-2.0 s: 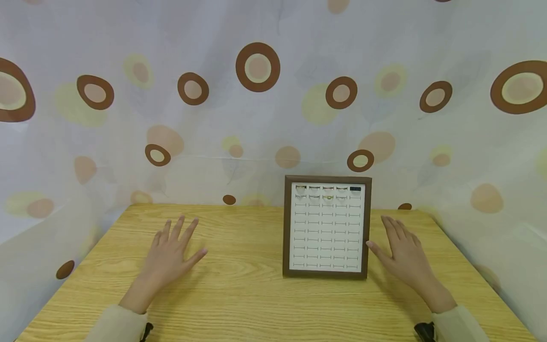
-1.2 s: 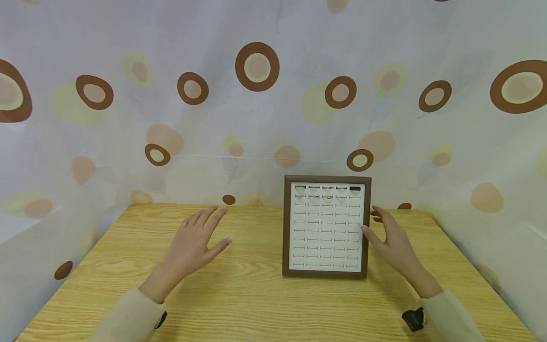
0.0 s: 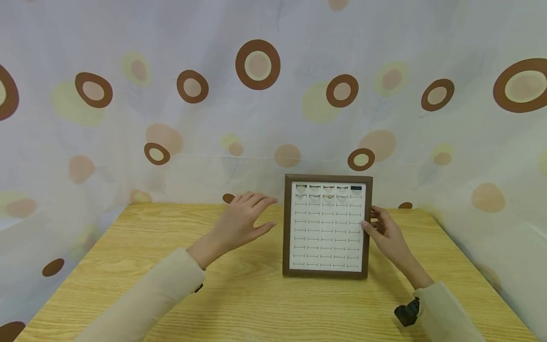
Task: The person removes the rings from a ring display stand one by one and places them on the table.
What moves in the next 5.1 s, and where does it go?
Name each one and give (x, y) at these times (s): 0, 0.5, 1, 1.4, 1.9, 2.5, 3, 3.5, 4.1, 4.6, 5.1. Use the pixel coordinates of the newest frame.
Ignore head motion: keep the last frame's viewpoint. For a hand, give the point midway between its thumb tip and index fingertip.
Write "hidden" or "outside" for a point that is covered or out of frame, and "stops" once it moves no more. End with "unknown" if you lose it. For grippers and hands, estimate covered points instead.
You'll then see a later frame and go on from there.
thin silver ring: (301, 197) (301, 197) (301, 197) (301, 197) (301, 197) (300, 196) (301, 196) (303, 196) (280, 198) (260, 218) (252, 234)
left hand: (282, 211) (300, 202) (305, 197) (306, 196) (306, 195) (305, 194) (306, 195) (307, 195) (285, 197) (266, 217) (258, 232)

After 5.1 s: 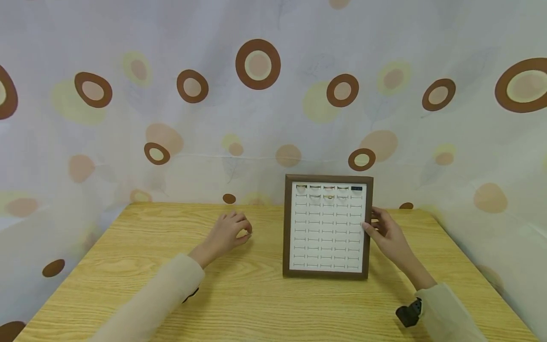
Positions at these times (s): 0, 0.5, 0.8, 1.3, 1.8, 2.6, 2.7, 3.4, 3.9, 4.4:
thin silver ring: (251, 235) (248, 244) stops
left hand: (258, 233) (256, 243) (256, 245) (255, 245) (256, 243) (270, 219) (271, 216) (292, 197) (304, 193) (306, 189)

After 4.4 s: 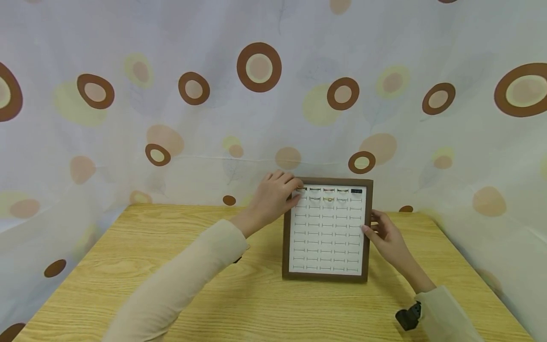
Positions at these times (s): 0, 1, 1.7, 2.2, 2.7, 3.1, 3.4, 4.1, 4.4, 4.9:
wide metal ring: (302, 191) (302, 191) (302, 191) (301, 191) (294, 194) (280, 203) (265, 217) (258, 247) (258, 252) (259, 254)
left hand: (306, 191) (305, 190) (306, 190) (305, 190) (298, 193) (284, 202) (272, 217) (264, 246) (266, 252) (266, 253)

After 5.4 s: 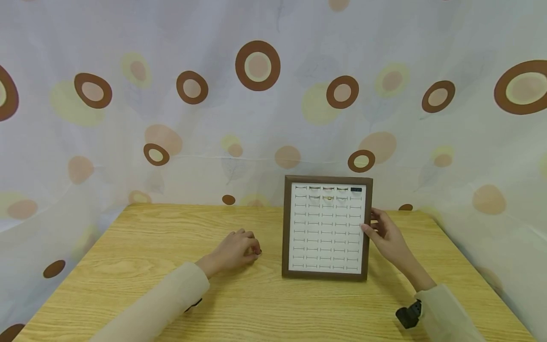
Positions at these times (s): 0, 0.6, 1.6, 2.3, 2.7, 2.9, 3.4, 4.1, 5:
left hand: (266, 253) (271, 237) (298, 209) (313, 200) stops

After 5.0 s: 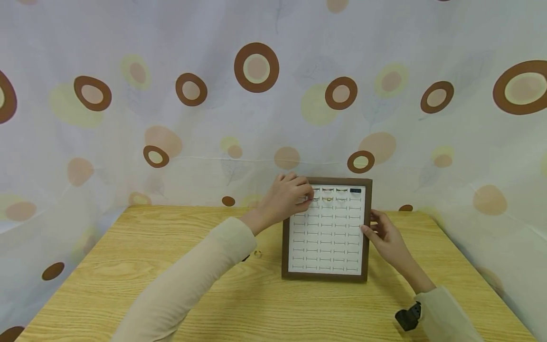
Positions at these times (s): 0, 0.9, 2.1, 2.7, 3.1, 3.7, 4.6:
slim silver ring: (311, 200) (290, 209) (230, 246) (227, 249) stops
left hand: (315, 198) (293, 207) (238, 243) (233, 250) (232, 251) (245, 235) (281, 207)

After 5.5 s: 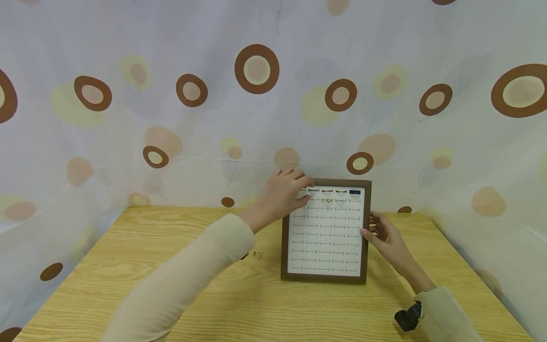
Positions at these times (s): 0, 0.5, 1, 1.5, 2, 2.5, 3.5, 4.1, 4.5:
dark metal band ring: (314, 191) (313, 191) (312, 191) (313, 191) (313, 190) (313, 190) (308, 193) (273, 208) (253, 233)
left hand: (316, 191) (317, 190) (318, 189) (317, 189) (317, 188) (317, 188) (310, 192) (278, 208) (260, 231)

